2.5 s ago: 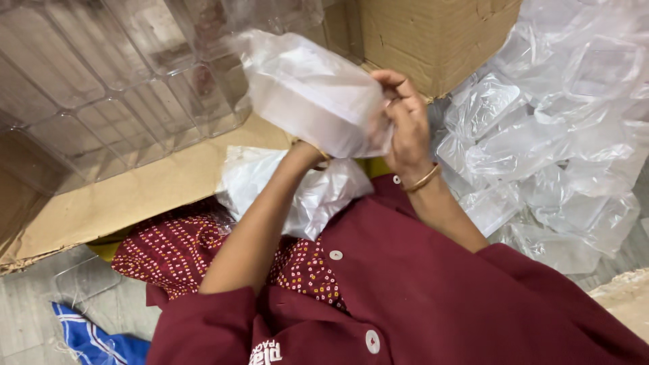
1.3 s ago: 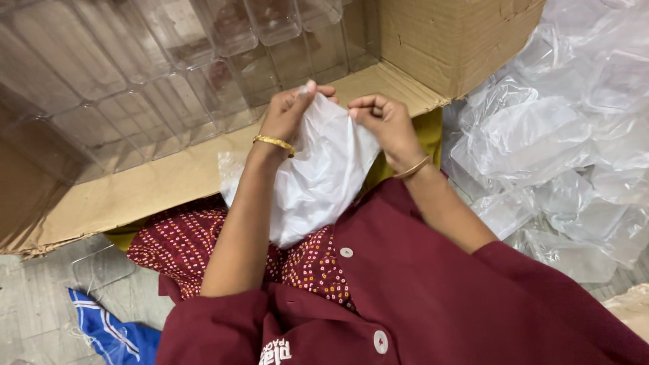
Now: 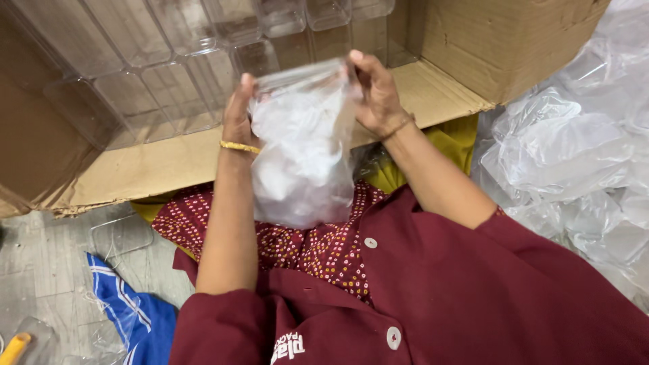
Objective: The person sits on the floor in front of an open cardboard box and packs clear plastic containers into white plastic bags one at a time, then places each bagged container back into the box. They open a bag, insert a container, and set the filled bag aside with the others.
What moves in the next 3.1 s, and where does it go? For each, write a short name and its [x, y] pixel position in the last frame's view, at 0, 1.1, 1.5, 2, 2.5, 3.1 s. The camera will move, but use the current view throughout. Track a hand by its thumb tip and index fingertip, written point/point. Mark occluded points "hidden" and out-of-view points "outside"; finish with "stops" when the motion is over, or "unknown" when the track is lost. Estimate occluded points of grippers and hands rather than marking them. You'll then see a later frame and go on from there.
bundle of white plastic bags: [299, 162] [272, 162] [282, 148] [290, 183] [310, 193] [300, 180]
thin white plastic bag: [304, 127] [299, 105] [278, 49] [287, 81] [321, 95] [638, 80]
clear plastic container: hidden hidden [304, 59] [297, 89] [323, 97] [639, 83]
left hand: [244, 78]/[256, 85] [288, 50]/[285, 31] [281, 53]/[286, 50] [312, 108]/[307, 99] [355, 109]/[351, 87] [317, 104]/[320, 105]
right hand: [351, 60]/[351, 72] [337, 44]/[325, 31] [323, 31]/[319, 35] [333, 75]/[326, 68] [352, 147]/[377, 63] outside

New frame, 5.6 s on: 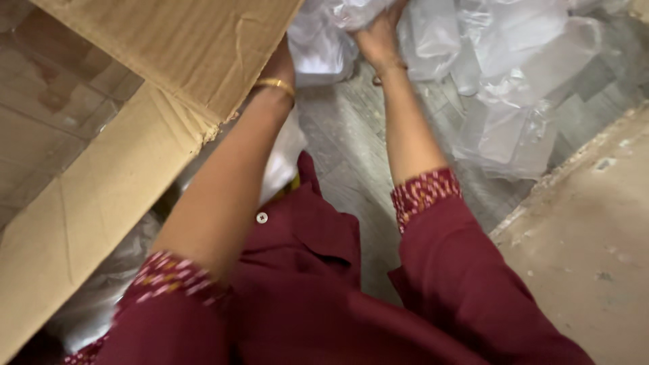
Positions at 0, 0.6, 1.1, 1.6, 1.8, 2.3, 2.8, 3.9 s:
bundle of white plastic bags: [282, 157] [256, 197] [261, 190] [249, 212] [161, 283] outside outside [45, 333]
pile of bagged containers: hidden [461, 58] [427, 51] [397, 57] outside stops
left hand: [280, 9]/outside [313, 150]/[310, 118] [318, 147]/[318, 117] [299, 162]/[300, 140] [210, 208]/[219, 183] outside outside outside

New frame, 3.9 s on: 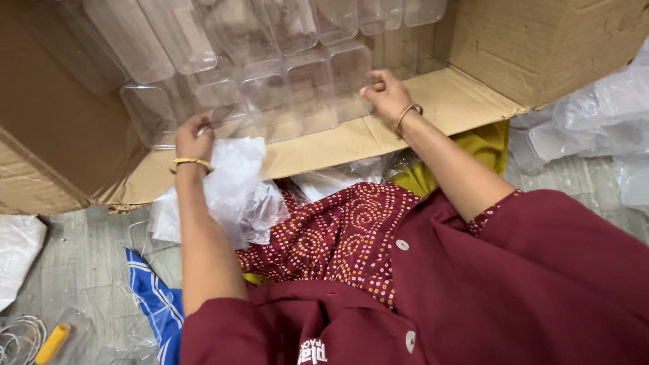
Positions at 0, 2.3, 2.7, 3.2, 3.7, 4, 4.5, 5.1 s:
bundle of white plastic bags: [228, 193] [278, 114] [289, 206] [271, 198] [301, 184] [311, 179] [320, 190] [297, 206]
thin white plastic bag: hidden hidden hidden hidden hidden hidden [317, 146] [300, 173]
clear plastic container: hidden hidden [313, 96] [312, 109] stops
clear plastic container: hidden hidden [441, 58] [430, 66] stops
left hand: [208, 128]/[210, 109] [281, 11]/[252, 6] [292, 111]/[263, 89] [232, 114]/[228, 113] [250, 90]/[249, 74] [259, 86]/[269, 70] [289, 105]/[278, 112] [247, 118]/[255, 126]
right hand: [359, 92]/[366, 74] [425, 8]/outside [436, 82]/[443, 50] [442, 66]/[454, 48] [401, 52]/[401, 35] [305, 143]/[301, 124] [326, 109]/[321, 105] [346, 90]/[344, 104]

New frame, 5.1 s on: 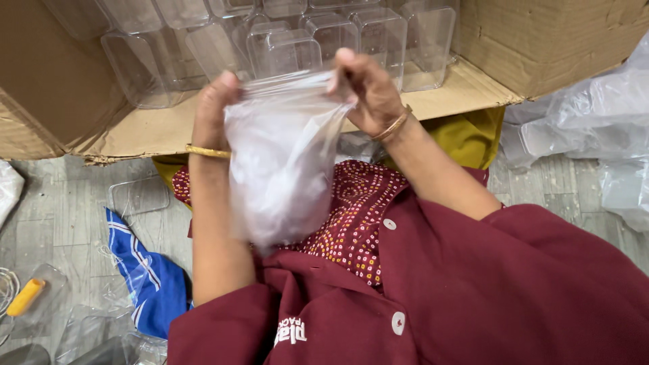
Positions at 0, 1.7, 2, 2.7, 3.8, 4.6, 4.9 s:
bundle of white plastic bags: [282, 177] [318, 214] [348, 182] [362, 153] [328, 141] [330, 193] [331, 184]
thin white plastic bag: [287, 142] [311, 144] [550, 110] hidden hidden hidden hidden
clear plastic container: [294, 56] [344, 135] [569, 107] hidden hidden hidden hidden
clear plastic container: [380, 43] [380, 43] [380, 43] [380, 43] [380, 43] [414, 142] [391, 96]
thin white plastic bag: hidden hidden hidden hidden [372, 85] [415, 138] [384, 80]
left hand: [237, 81]/[246, 91] [318, 128]/[313, 122] [381, 93]/[376, 88] [375, 45]/[389, 69] [341, 41]/[339, 25] [387, 78]/[389, 80] [375, 108]/[375, 104]
right hand: [340, 58]/[337, 73] [387, 162]/[382, 74] [537, 156]/[545, 124] [433, 110]/[434, 90] [401, 26]/[396, 8] [453, 86]/[448, 84] [430, 91]/[427, 87]

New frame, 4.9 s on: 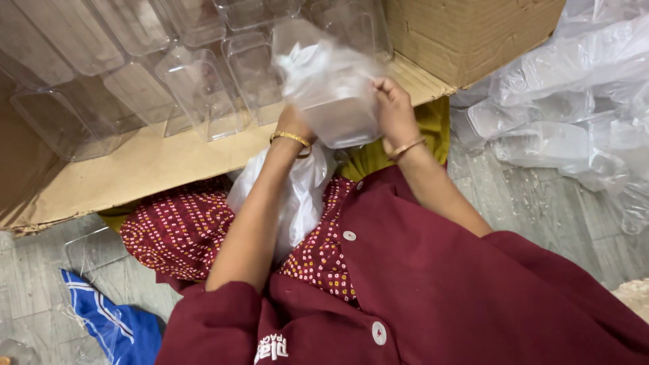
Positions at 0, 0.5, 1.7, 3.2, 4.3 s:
bundle of white plastic bags: [296, 198] [304, 200] [320, 178] [321, 185] [330, 182]
thin white plastic bag: [328, 86] [335, 101] hidden hidden hidden
clear plastic container: [350, 32] [350, 32] [350, 32] [381, 91] [606, 112]
thin white plastic bag: hidden hidden [346, 131] [402, 67] [603, 109]
left hand: [326, 115]/[326, 110] [374, 120]/[379, 112] [352, 94]/[344, 99] [346, 90]/[346, 94] [362, 100]/[368, 105]
right hand: [374, 90]/[371, 86] [374, 155]/[408, 80] [372, 108]/[371, 106] [396, 73]/[403, 67] [596, 132]/[597, 126]

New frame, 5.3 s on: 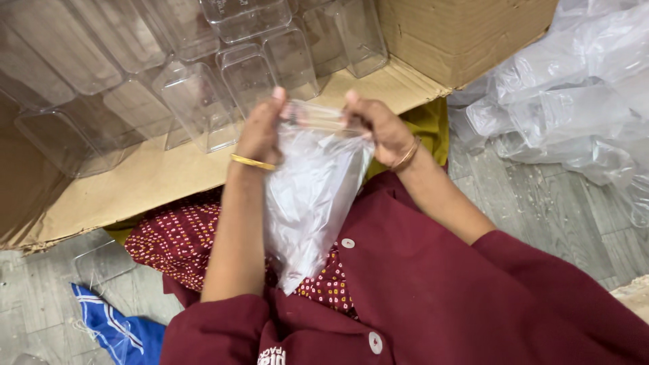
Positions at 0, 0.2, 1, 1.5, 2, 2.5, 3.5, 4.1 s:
bundle of white plastic bags: [304, 208] [275, 203] [293, 217] [295, 223] [291, 201] [289, 194] [276, 214] [241, 194]
clear plastic container: [248, 79] [248, 79] [319, 126] [290, 128] [513, 63] hidden hidden hidden
thin white plastic bag: [319, 162] [295, 136] [335, 159] [285, 122] [507, 69] hidden hidden hidden
thin white plastic bag: hidden hidden hidden hidden hidden hidden [281, 173] [233, 132]
left hand: [280, 94]/[290, 110] [259, 82]/[253, 94] [274, 94]/[279, 102] [315, 132]/[313, 120] [308, 108]/[301, 92] [283, 97]/[300, 102] [223, 120]/[233, 127] [173, 94]/[176, 105]
right hand: [353, 94]/[346, 112] [332, 64]/[327, 67] [338, 81]/[334, 77] [345, 105]/[328, 86] [527, 103]/[536, 83] [535, 62]/[560, 49] [301, 113]/[297, 131] [225, 65]/[220, 56]

